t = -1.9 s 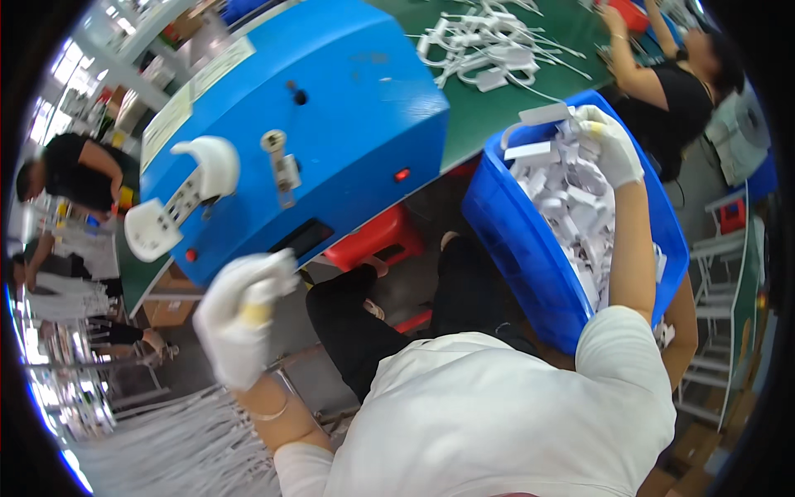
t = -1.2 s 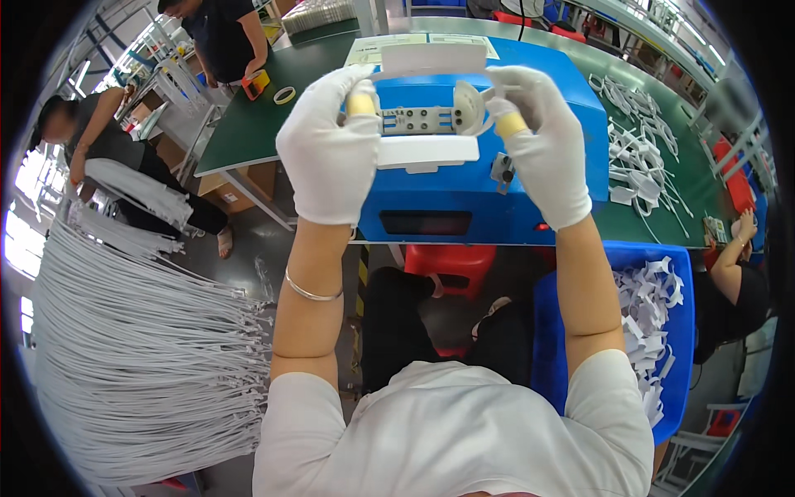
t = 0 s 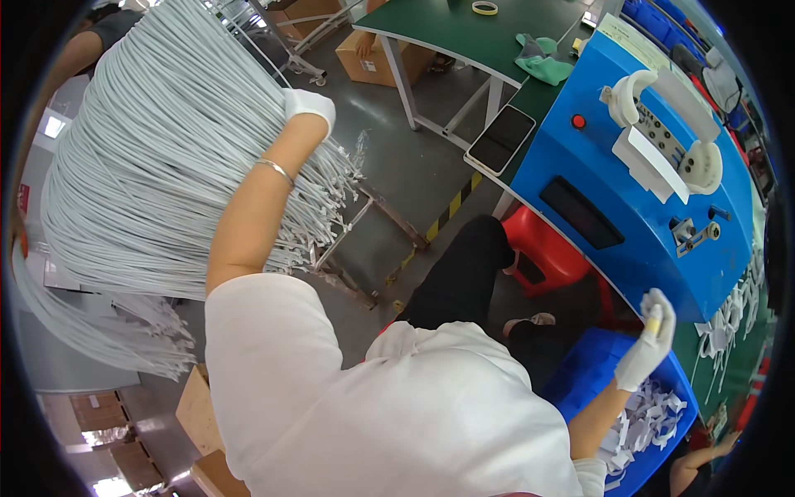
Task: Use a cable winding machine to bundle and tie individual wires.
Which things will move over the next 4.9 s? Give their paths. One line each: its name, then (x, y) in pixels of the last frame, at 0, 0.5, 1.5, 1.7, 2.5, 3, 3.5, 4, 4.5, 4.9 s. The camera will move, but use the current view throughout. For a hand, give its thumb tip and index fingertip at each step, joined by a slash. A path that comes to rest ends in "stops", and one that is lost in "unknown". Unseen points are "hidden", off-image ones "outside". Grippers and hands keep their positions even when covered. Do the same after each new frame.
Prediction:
white cable: hidden (443, 175) (522, 281) (536, 284) (701, 325) (664, 194) (680, 151) (654, 120) stops
left hand: (321, 119)/(321, 116) (548, 256)/(548, 256) (572, 51)/(579, 40) (614, 66)/(619, 55) (500, 284)/(503, 276) (523, 308)/(527, 310) (714, 101)/(725, 120) (631, 65)/(632, 66) (647, 90)/(650, 88) (650, 85)/(649, 70)
right hand: (661, 305)/(658, 291) (541, 303)/(541, 289) (579, 242)/(561, 251) (586, 248)/(568, 256) (743, 254)/(734, 257) (720, 287)/(708, 295) (728, 123)/(728, 119) (698, 153)/(693, 124) (681, 96)/(673, 100) (678, 107)/(677, 100)

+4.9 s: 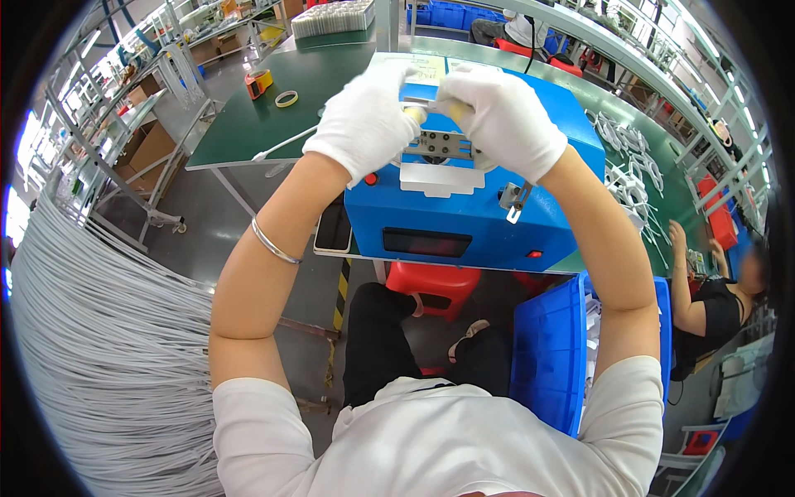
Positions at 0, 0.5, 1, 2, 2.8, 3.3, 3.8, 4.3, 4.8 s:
white paper cable holder: (441, 145) (440, 145) (625, 207) (644, 211) hidden hidden hidden hidden hidden
white cable: (435, 134) (438, 139) (624, 209) (644, 211) hidden hidden hidden hidden hidden
white paper cable holder: hidden hidden hidden (594, 250) (443, 136) stops
white cable: hidden hidden hidden hidden hidden hidden hidden (317, 330) (350, 324)
left hand: (414, 103)/(410, 90) (402, 93)/(391, 102) (260, 141)/(266, 125) (531, 268)/(528, 230) (379, 119)/(375, 111) (332, 214)/(320, 200) (213, 274)/(211, 271) (434, 331)/(433, 336) (354, 183)/(361, 180)
right hand: (447, 103)/(445, 97) (433, 97)/(447, 97) (652, 196)/(647, 186) (634, 247)/(622, 234) (508, 131)/(501, 119) (560, 205)/(556, 185) (462, 317)/(457, 311) (454, 310)/(438, 292) (426, 251)/(411, 275)

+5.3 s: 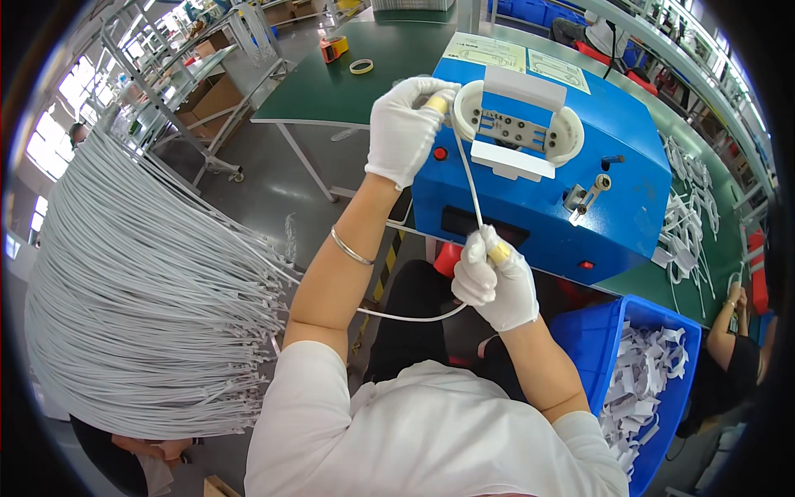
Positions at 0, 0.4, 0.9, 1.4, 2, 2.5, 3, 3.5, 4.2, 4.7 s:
white paper cable holder: (518, 124) (518, 124) (518, 124) (518, 124) (518, 124) (511, 123) (515, 125) (515, 126) (494, 135) (672, 237)
white cable: (404, 318) (526, 295) (561, 296) (640, 319) (548, 127) (500, 115) (508, 118) (508, 117) (487, 138) (669, 236)
left hand: (444, 91)/(449, 86) (428, 134)/(425, 121) (405, 317)/(418, 314) (499, 375)/(510, 374) (549, 79)/(566, 85) (463, 74)/(470, 74) (491, 93)/(491, 86) (494, 99)/(493, 85) (463, 54)/(457, 60) (275, 104)/(289, 101)
right hand: (496, 230)/(477, 261) (619, 255)/(608, 267) (647, 179)/(639, 187) (666, 219)/(657, 228) (597, 77)/(602, 75) (554, 109)/(539, 94) (535, 81)/(531, 91) (527, 92)/(531, 92) (518, 84)/(525, 78) (694, 258)/(691, 255)

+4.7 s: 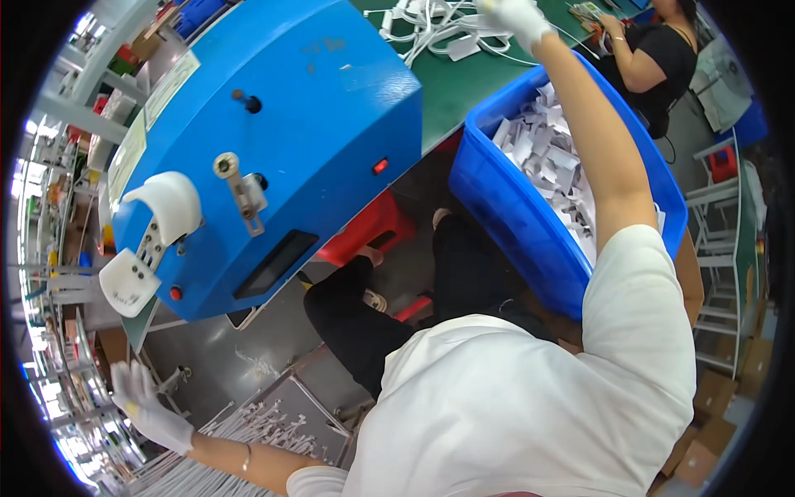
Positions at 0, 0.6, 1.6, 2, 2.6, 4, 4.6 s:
white paper cable holder: (450, 25) (473, 32) hidden hidden hidden hidden hidden
white cable: (447, 27) (469, 27) hidden hidden hidden hidden hidden
white paper cable holder: hidden (530, 108) (144, 249) (150, 242) stops
white cable: hidden hidden hidden hidden hidden (300, 378) (428, 145)
left hand: (113, 394)/(116, 368) (147, 366)/(147, 340) (108, 267)/(105, 264) (145, 291)/(126, 284) (202, 426)/(201, 424) (130, 271)/(128, 259) (323, 305)/(313, 292)
right hand: (490, 16)/(485, 16) (539, 106)/(540, 106) (165, 172)/(158, 153) (217, 152)/(207, 138) (382, 238)/(375, 235) (292, 285)/(300, 288) (341, 31)/(341, 40)

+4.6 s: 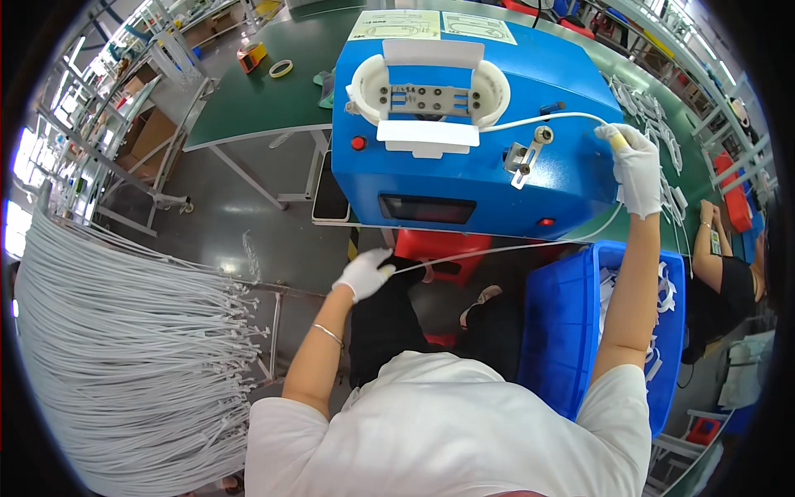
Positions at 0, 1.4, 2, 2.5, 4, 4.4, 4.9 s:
white paper cable holder: (430, 97) (430, 97) (439, 99) (441, 98) (637, 192) (637, 192) hidden
white cable: (584, 236) (441, 87) (435, 92) (436, 91) (636, 190) (636, 190) hidden
white paper cable holder: hidden hidden hidden hidden hidden (630, 276) (563, 158)
left hand: (392, 269)/(389, 253) (416, 39)/(432, 38) (403, 62)/(404, 51) (402, 58)/(396, 32) (231, 173)/(238, 159) (344, 155)/(345, 144) (512, 170)/(515, 132)
right hand: (608, 130)/(600, 133) (484, 26)/(464, 5) (465, 58)/(454, 52) (442, 51)/(439, 52) (604, 302)/(609, 304) (641, 287)/(642, 280) (547, 220)/(548, 191)

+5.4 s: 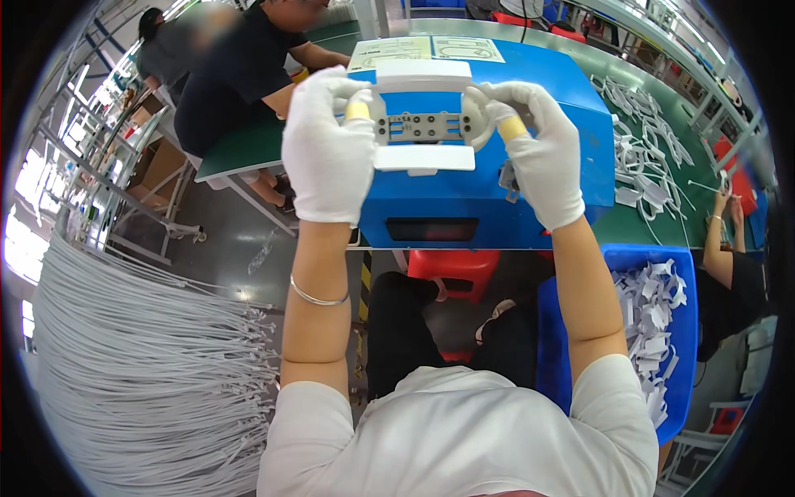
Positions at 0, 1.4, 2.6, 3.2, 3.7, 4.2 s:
white cable: hidden (325, 314) (564, 256) (611, 232) (580, 155) (458, 107)
left hand: (362, 96)/(355, 89) (411, 309)/(414, 316) (345, 200)/(356, 201) (423, 333)/(426, 334) (472, 328)/(479, 324) (450, 54)/(471, 57)
right hand: (494, 101)/(488, 91) (468, 294)/(454, 275) (580, 199)/(575, 208) (598, 139)/(594, 145) (599, 166)/(596, 173) (487, 35)/(483, 27)

